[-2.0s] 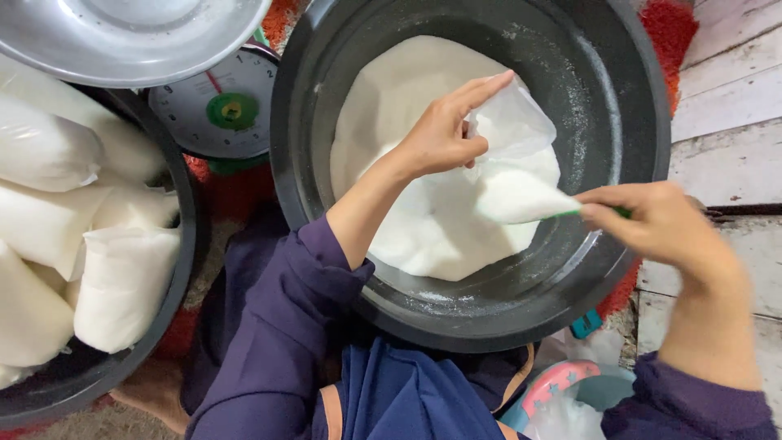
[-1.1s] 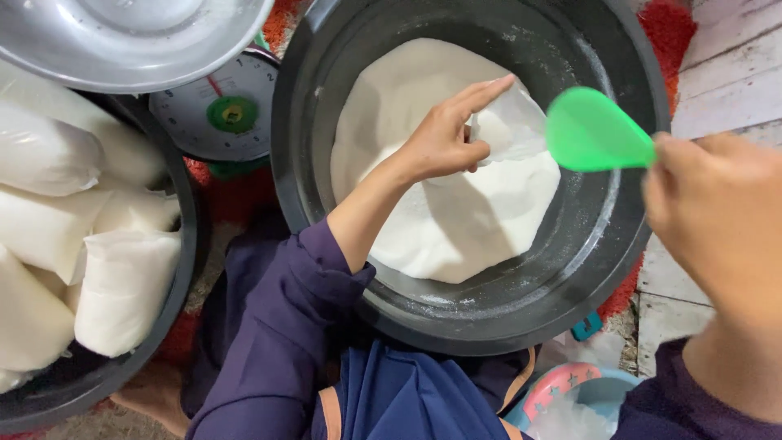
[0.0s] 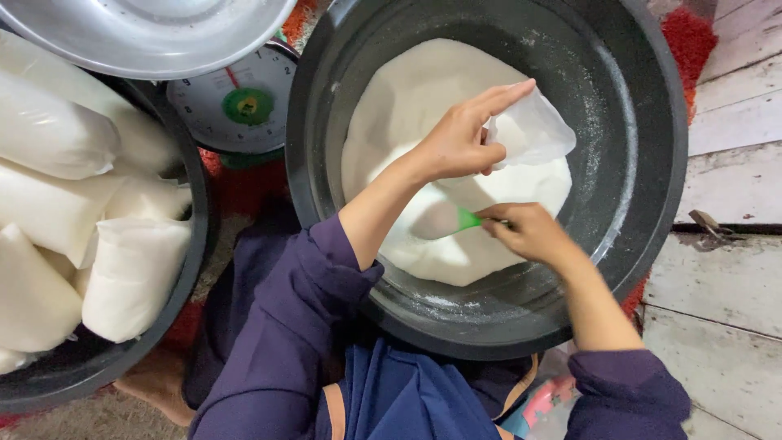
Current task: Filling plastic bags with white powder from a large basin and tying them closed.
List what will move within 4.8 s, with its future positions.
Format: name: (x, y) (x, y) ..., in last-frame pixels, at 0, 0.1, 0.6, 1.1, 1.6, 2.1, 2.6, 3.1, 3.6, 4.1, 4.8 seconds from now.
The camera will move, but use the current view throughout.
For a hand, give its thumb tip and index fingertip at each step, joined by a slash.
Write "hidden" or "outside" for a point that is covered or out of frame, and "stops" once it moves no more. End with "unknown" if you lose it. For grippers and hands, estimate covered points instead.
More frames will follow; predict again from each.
green plastic scoop: (457, 220) (488, 212) (601, 173) (579, 145) (578, 139) (585, 133) (626, 177) (407, 233) (455, 219) (605, 173) (595, 155)
right hand: (490, 227)/(480, 218) (529, 227)/(519, 212) (660, 196)/(650, 177) (638, 159)/(635, 153) (646, 151)/(649, 141) (661, 147)/(664, 137) (691, 196)/(688, 202) (433, 234)/(437, 239) (491, 225)/(484, 224) (659, 206)/(659, 181) (659, 184)/(658, 167)

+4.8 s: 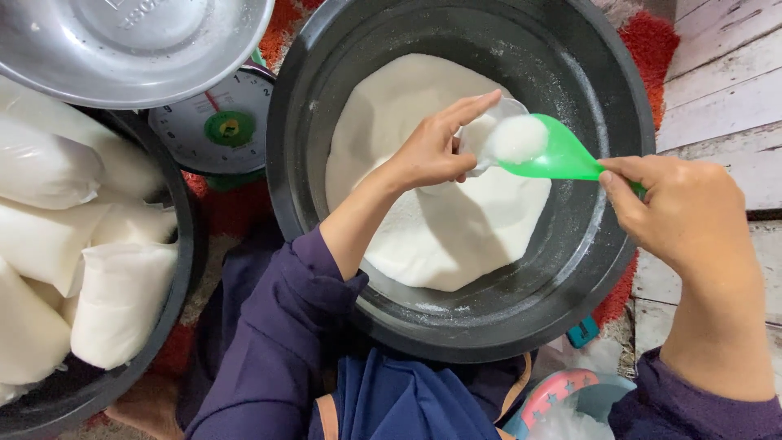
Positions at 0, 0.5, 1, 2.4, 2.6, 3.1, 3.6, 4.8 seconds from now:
green plastic scoop: (557, 154) (571, 128) (502, 236) (568, 153) (564, 145) (569, 134) (598, 112) (511, 153)
clear plastic bag of white powder: (483, 138) (490, 138) (489, 139) (480, 141) (479, 139) (488, 138) (493, 137) (464, 158)
left hand: (461, 164)/(500, 98) (461, 160)/(498, 96) (462, 163)/(499, 100) (462, 159)/(496, 96) (462, 160)/(500, 96) (463, 161)/(498, 98) (460, 163)/(498, 95) (466, 126)/(460, 135)
right hand: (619, 176)/(616, 161) (630, 158)/(626, 142) (550, 252)/(543, 235) (620, 177)/(617, 160) (616, 169)/(615, 154) (624, 162)/(625, 147) (656, 149)/(656, 135) (517, 144)/(510, 146)

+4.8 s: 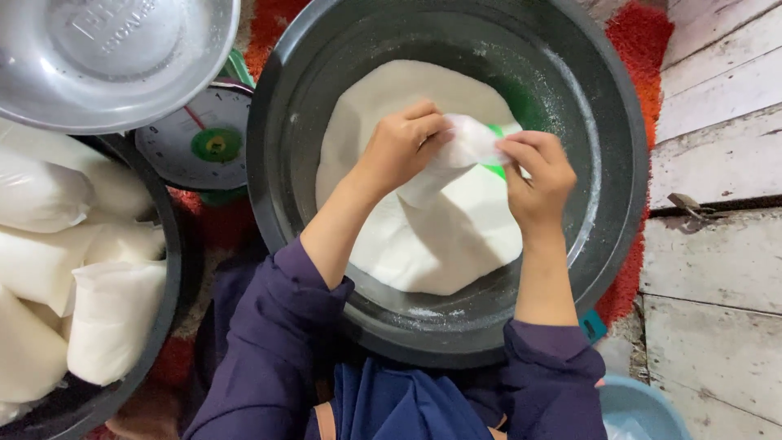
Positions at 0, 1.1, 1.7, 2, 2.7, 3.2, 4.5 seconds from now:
clear plastic bag of white powder: (450, 159) (463, 162) (487, 171) (476, 213) (482, 223) (481, 223) (478, 184)
left hand: (449, 128)/(445, 136) (458, 140)/(462, 141) (486, 173)/(478, 114) (463, 158)/(460, 160) (447, 162)/(453, 172) (444, 160)/(453, 170) (487, 173)/(490, 164)
right hand: (502, 143)/(495, 145) (456, 182)/(499, 110) (537, 122)/(523, 149) (490, 109)/(506, 154) (469, 126)/(491, 142) (466, 123)/(489, 139) (468, 185)/(494, 123)

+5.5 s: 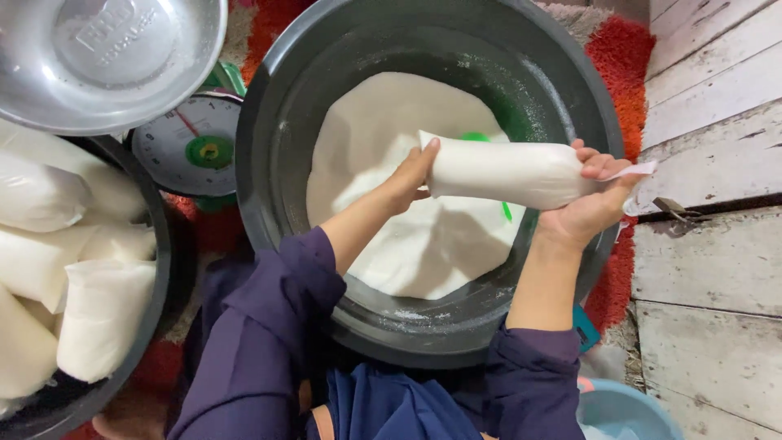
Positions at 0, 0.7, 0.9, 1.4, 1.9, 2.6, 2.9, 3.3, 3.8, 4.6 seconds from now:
clear plastic bag of white powder: (513, 172) (514, 186) (535, 177) (494, 177) (496, 195) (502, 185) (495, 182) (496, 194) (505, 196) (99, 4)
left hand: (431, 142)/(433, 150) (449, 155)/(449, 160) (427, 134)/(446, 149) (451, 144)/(454, 117) (459, 158)/(459, 168) (450, 145)/(421, 168) (422, 142)/(411, 127) (437, 133)/(443, 151) (438, 153)/(447, 169) outside
right hand: (650, 176)/(605, 183) (664, 171)/(615, 191) (681, 183)/(652, 199) (626, 180)/(561, 199) (635, 175)/(588, 204) (652, 158)/(599, 184) (652, 181)/(589, 198) (663, 200)/(585, 214) (701, 183)/(623, 163) outside

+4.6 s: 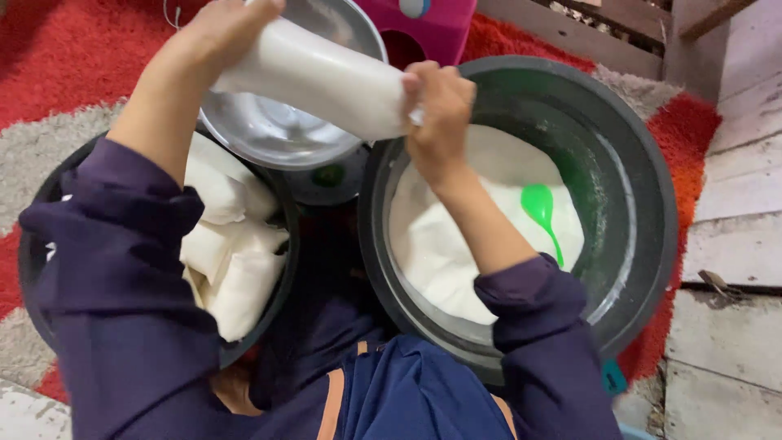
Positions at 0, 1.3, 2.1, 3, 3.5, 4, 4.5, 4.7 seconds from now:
clear plastic bag of white powder: (324, 77) (301, 81) (301, 81) (301, 81) (291, 79) (361, 72) (502, 224) (474, 260)
left hand: (270, 7)/(259, 13) (428, 214)/(429, 209) (433, 209)/(428, 205) (379, 180)/(361, 160) (357, 177)/(345, 147) (365, 180)/(359, 157) (455, 229)/(465, 205) (487, 260)/(496, 216)
right hand: (405, 76)/(401, 83) (539, 315)/(547, 303) (545, 308)/(551, 310) (392, 164)/(420, 114) (371, 93)/(372, 89) outside (544, 195)/(548, 193) (508, 261)/(504, 255)

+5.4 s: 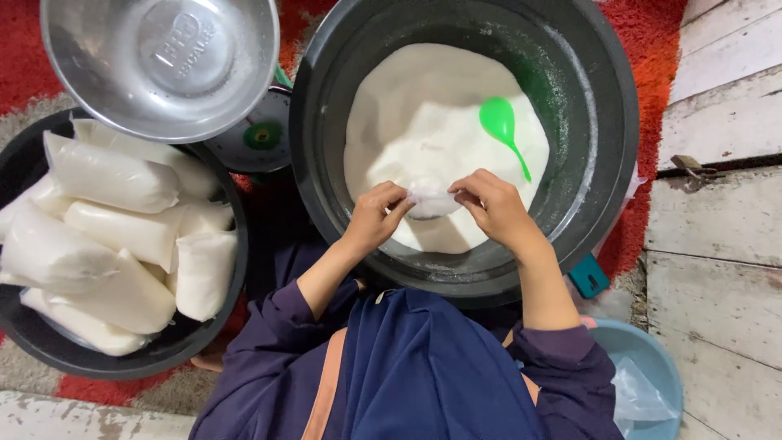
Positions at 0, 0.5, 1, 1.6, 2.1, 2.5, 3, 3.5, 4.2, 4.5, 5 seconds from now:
clear plastic bag of white powder: (430, 200) (423, 203) (434, 207) (429, 213) (424, 212) (431, 219) (427, 220) (427, 221) (420, 222) (420, 212) (427, 204)
left hand: (413, 198)/(407, 206) (405, 194)/(403, 197) (426, 206)/(415, 201) (422, 207)/(416, 208) (421, 198)/(421, 178) (422, 211)/(420, 211) (417, 213)/(417, 209) (415, 204)/(425, 207) (418, 204)/(419, 197) (407, 191)/(404, 196) (429, 210)/(428, 201)
right hand: (455, 196)/(450, 189) (453, 205)/(454, 205) (462, 208)/(459, 202) (456, 208)/(453, 209) (445, 212)/(440, 209) (448, 225)/(444, 204) (446, 215)/(438, 204) (442, 221)/(444, 216) (423, 229)/(436, 242) (444, 198)/(435, 214) (442, 203)/(441, 199)

